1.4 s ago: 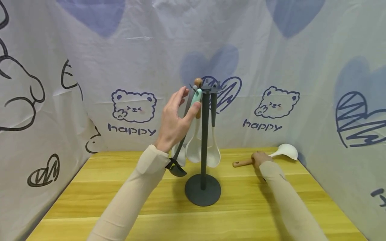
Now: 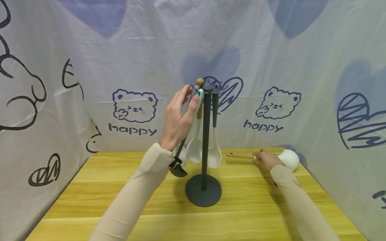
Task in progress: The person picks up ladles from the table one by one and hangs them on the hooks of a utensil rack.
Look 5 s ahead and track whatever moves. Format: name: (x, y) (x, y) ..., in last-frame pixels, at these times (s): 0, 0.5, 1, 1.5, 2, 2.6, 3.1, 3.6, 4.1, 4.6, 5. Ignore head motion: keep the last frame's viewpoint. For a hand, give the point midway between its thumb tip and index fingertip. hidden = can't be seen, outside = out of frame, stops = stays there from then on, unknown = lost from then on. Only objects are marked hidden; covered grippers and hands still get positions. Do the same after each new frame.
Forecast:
white ladle with wooden handle: (264, 159) (261, 151) (255, 141) (252, 137) (245, 133) (243, 128) (241, 127) (240, 126) (237, 126) (234, 127) (232, 129)
left hand: (193, 92) (194, 89) (197, 85) (199, 84) (200, 83) stops
right hand: (250, 155) (248, 145) (247, 138) (245, 132) (238, 130) (236, 124) (234, 123) (232, 123) (230, 123) (227, 125) (226, 126)

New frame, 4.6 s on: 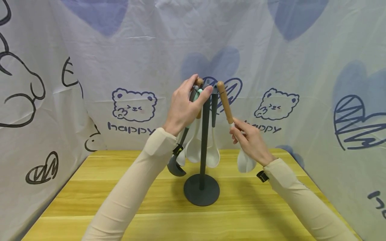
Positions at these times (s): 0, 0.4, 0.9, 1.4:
white ladle with wooden handle: (233, 127) (231, 129) (227, 130) (221, 130)
right hand: (226, 125) (224, 126) (219, 128) (215, 129)

